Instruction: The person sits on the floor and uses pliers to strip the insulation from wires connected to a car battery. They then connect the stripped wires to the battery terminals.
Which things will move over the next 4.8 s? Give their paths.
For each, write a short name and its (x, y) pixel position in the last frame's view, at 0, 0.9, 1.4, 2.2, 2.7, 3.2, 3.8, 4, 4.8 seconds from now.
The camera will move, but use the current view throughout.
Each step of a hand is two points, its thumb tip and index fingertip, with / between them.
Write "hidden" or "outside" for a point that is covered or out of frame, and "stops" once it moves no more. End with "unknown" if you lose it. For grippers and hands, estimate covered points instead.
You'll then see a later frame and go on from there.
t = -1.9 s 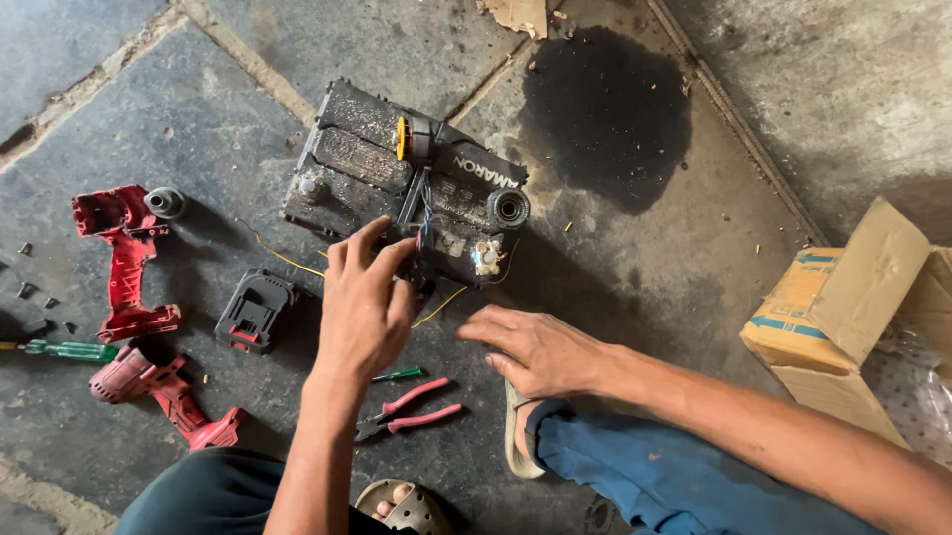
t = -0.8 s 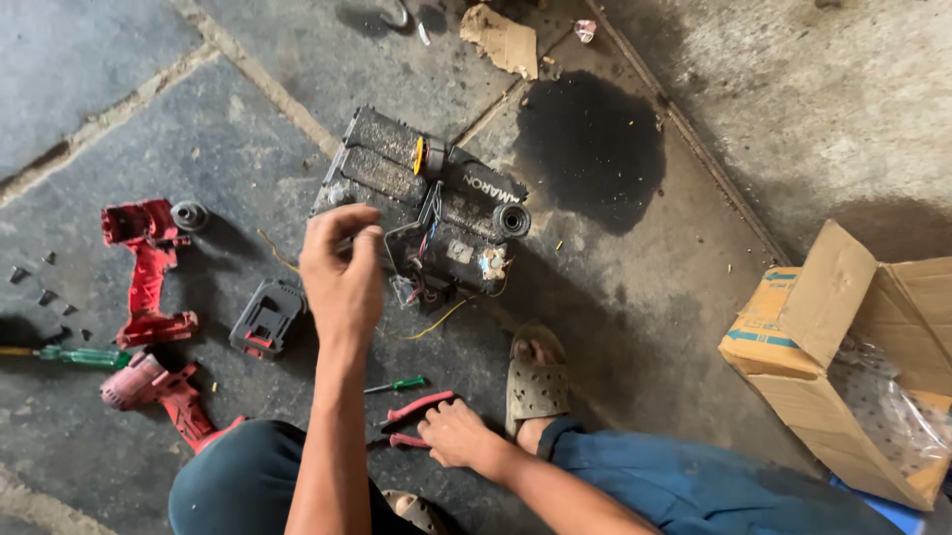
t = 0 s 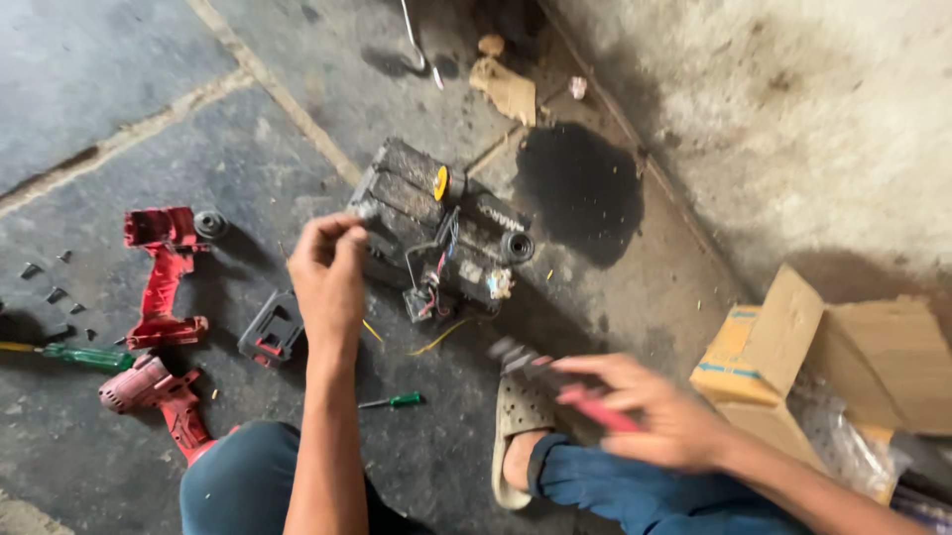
red-handled pliers: (562, 386) (694, 298) (631, 277) (598, 295) (581, 293) (522, 310) (498, 315) (489, 314) (481, 313)
black drill switch and circuit board assembly: (425, 285) (424, 265) (426, 270) (422, 276) (440, 289) (425, 295) (419, 302) (422, 305) (424, 312)
left hand: (356, 230)/(358, 221) (412, 265)/(385, 226) (433, 291)/(421, 226) (435, 303)/(423, 236) (443, 289)/(396, 234) (434, 304)/(404, 245) (435, 313)/(404, 248) (439, 315)/(404, 248) (447, 323)/(412, 265)
right hand: (619, 455)/(600, 433) (681, 380)/(655, 360) (629, 365)/(605, 352) (599, 351)/(580, 334) (593, 350)/(562, 335) (582, 348)/(522, 333) (553, 341)/(501, 326) (545, 340)/(495, 322) (545, 342)/(501, 324)

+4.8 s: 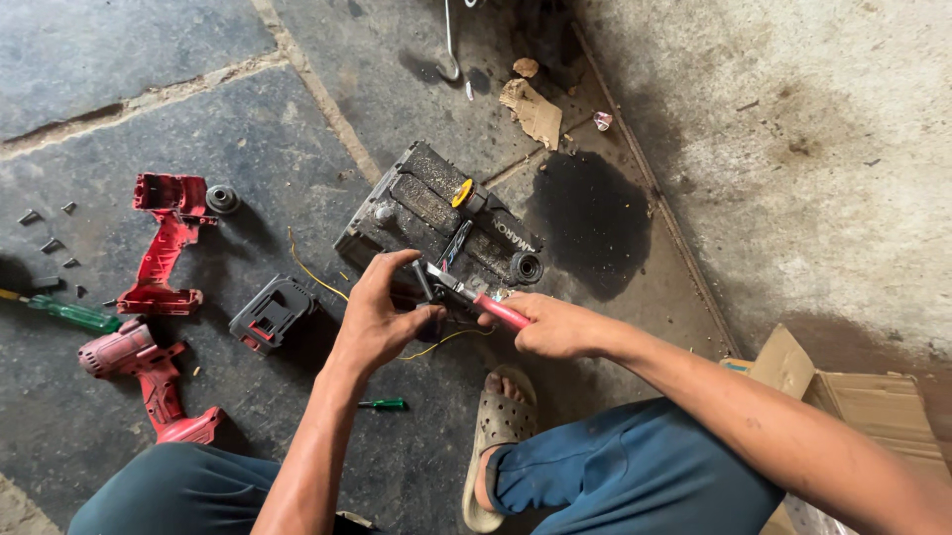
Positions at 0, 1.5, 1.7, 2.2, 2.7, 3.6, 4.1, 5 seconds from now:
red-handled pliers: (479, 299) (485, 302) (483, 302) (490, 293) (491, 299) (499, 304) (495, 307) (513, 264)
black drill switch and circuit board assembly: (424, 296) (435, 292) (427, 288) (437, 286) (443, 295) (449, 283) (434, 307) (400, 305)
small motor with yellow fan and wires: (467, 198) (467, 198) (467, 198) (467, 198) (467, 198) (467, 198) (386, 247) (432, 180)
left hand: (442, 312)/(418, 253) (449, 306)/(427, 256) (447, 302)/(419, 247) (451, 297)/(425, 247) (446, 284)/(452, 257) (445, 293)/(454, 278) (431, 326)/(460, 288) (353, 276)/(389, 264)
right hand: (528, 346)/(489, 326) (494, 332)/(499, 336) (496, 329)/(509, 348) (497, 323)/(494, 322) (495, 322)/(506, 324) (504, 323)/(502, 347) (509, 323)/(496, 354) (522, 284)/(515, 304)

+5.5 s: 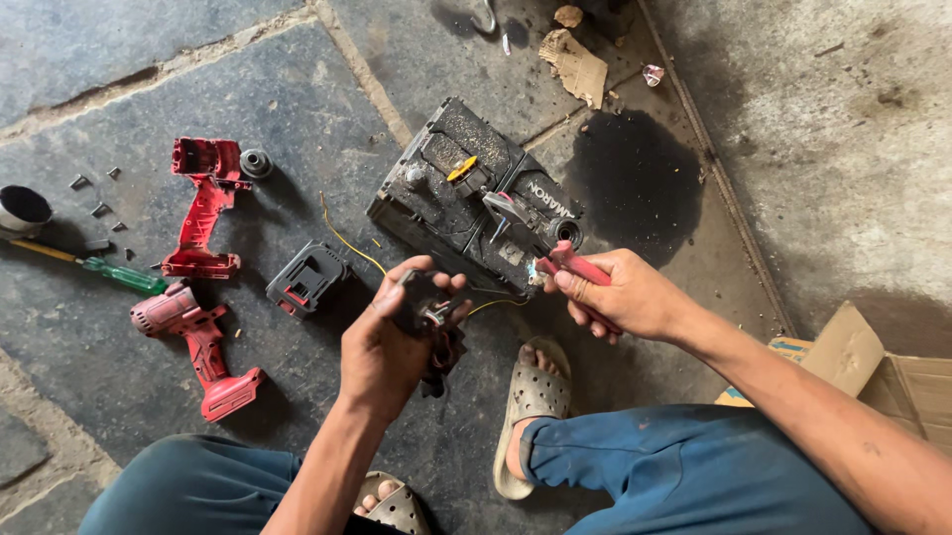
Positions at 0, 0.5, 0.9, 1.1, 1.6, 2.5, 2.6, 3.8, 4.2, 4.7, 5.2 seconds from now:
red-handled pliers: (552, 256) (550, 260) (532, 298) (540, 319) (542, 357) (563, 373) (564, 366) (570, 378) (550, 370) stops
black drill switch and circuit board assembly: (430, 321) (423, 355) (426, 373) (426, 373) (426, 373) (426, 373) (426, 373) (427, 364) (372, 335) (261, 275) (241, 217)
small motor with yellow fan and wires: (467, 175) (467, 175) (467, 175) (467, 175) (438, 204) (438, 195) (439, 194) (452, 203) stops
left hand: (397, 288)/(426, 260) (441, 317)/(421, 300) (436, 290)/(457, 284) (457, 282)/(481, 289) (485, 271)/(489, 276) (481, 256)/(486, 256) (490, 263)/(486, 256) (420, 399)/(420, 377) (383, 424)/(388, 410) (290, 314)/(270, 267) (397, 249)/(425, 214)
right hand: (558, 278)/(552, 297) (555, 283)/(550, 298) (552, 327)/(551, 308) (568, 353)/(552, 319) (604, 379)/(540, 337) (601, 399)/(565, 363) (601, 392)/(567, 355) (597, 408)/(564, 366) (581, 406)/(543, 361) stops

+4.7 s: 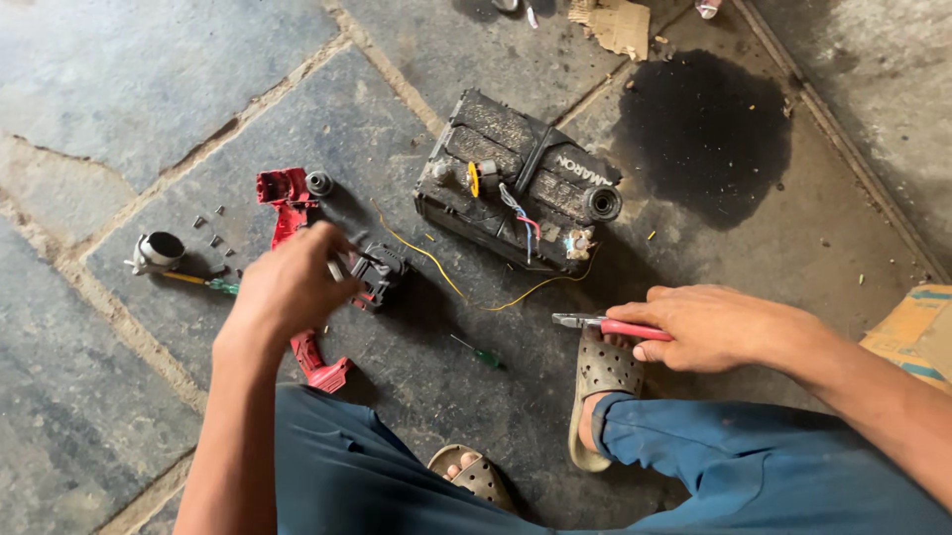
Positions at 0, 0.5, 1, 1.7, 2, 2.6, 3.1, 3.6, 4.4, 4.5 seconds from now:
red-handled pliers: (607, 325) (603, 327) (611, 318) (607, 237) (601, 224) (572, 230) (556, 224) (550, 215) stops
black drill switch and circuit board assembly: (342, 265) (322, 223) stops
small motor with yellow fan and wires: (482, 178) (482, 178) (447, 154) (437, 164) (435, 167) (444, 177) (447, 174) (441, 177) stops
left hand: (356, 292)/(337, 256) (427, 224)/(443, 188) (500, 195)/(504, 179) (497, 178)/(502, 172) (491, 171)/(493, 169) (504, 180)/(500, 189) (507, 176)/(507, 182) (501, 171)/(502, 178) stops
right hand: (642, 360)/(605, 316) (636, 359)/(599, 316) (644, 363)/(638, 330) (622, 298)/(629, 312) (600, 277)/(578, 247) (580, 307)/(555, 248) (563, 301)/(540, 238) (561, 285)/(536, 254) (563, 282)/(542, 261) (567, 285)/(549, 265)

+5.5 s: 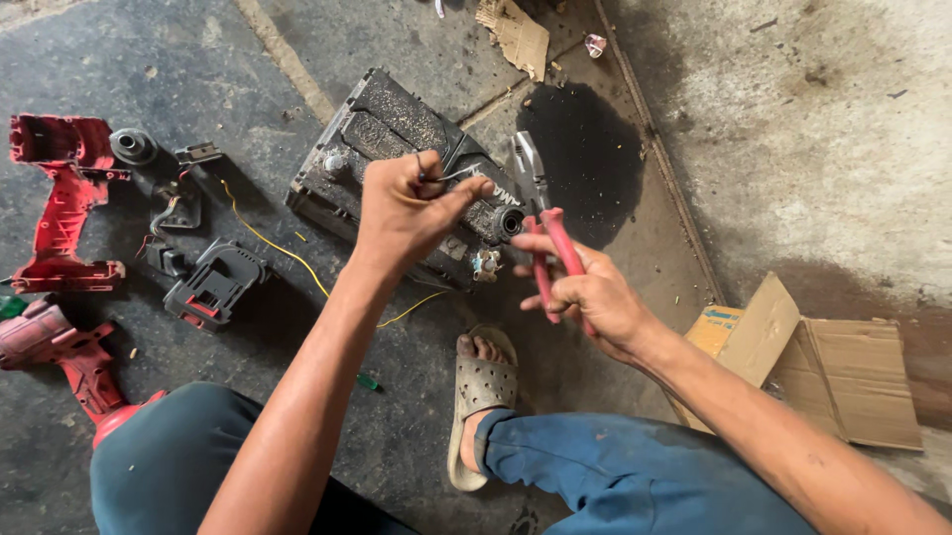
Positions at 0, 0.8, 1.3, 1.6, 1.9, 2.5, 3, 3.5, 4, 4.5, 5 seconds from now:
red-handled pliers: (546, 223) (548, 226) (536, 234) (534, 232) (530, 237) (530, 233) (535, 234) (532, 245) (537, 247) (556, 228) (553, 240)
small motor with yellow fan and wires: (421, 177) (458, 154) (455, 171) (456, 172) (454, 175) (452, 184) (423, 159) (425, 171) (429, 177) (429, 174) (476, 165)
left hand: (486, 184)/(421, 207) (468, 164)/(453, 160) (481, 175)/(468, 167) (484, 178)/(475, 173) (482, 179)/(477, 173) (488, 192)/(479, 187) (490, 197)/(477, 186) (504, 232)/(485, 213) (503, 222)/(456, 226) (494, 214)/(463, 217) (477, 174)/(468, 175)
right hand: (555, 301)/(521, 246) (564, 307)/(527, 242) (557, 313)/(518, 255) (556, 310)/(516, 255) (555, 313)/(513, 257) (551, 307)/(524, 279) (549, 306)/(534, 289) (562, 317)/(534, 296) (559, 325)/(516, 277) (573, 317)/(530, 249) (570, 320)/(533, 260)

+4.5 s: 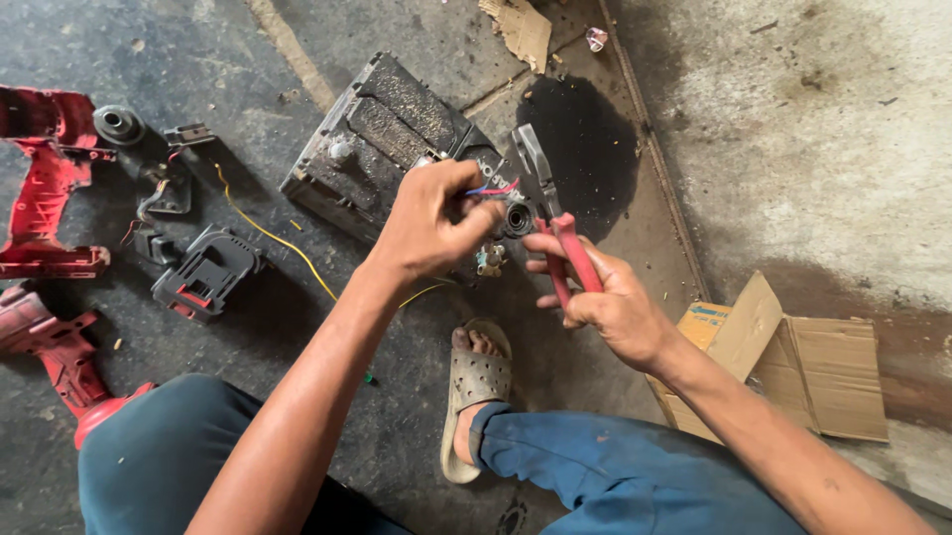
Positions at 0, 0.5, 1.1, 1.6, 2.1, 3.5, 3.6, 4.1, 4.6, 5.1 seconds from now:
small motor with yellow fan and wires: (427, 163) (477, 155) (481, 157) (494, 165) (426, 153) stops
left hand: (495, 208)/(461, 210) (478, 165)/(468, 165) (497, 163)/(489, 167) (503, 177)/(496, 180) (499, 191)/(496, 193) (499, 201)/(503, 186) (501, 202)/(499, 192) (511, 206)/(477, 207) (519, 219)/(465, 202) (490, 158)/(486, 175)
right hand: (572, 315)/(529, 244) (568, 317)/(530, 255) (573, 319)/(536, 253) (576, 319)/(537, 256) (579, 316)/(536, 266) (544, 288)/(545, 286) (540, 287)/(547, 290) (558, 281)/(547, 293) (555, 274)/(535, 256) (567, 282)/(550, 250)

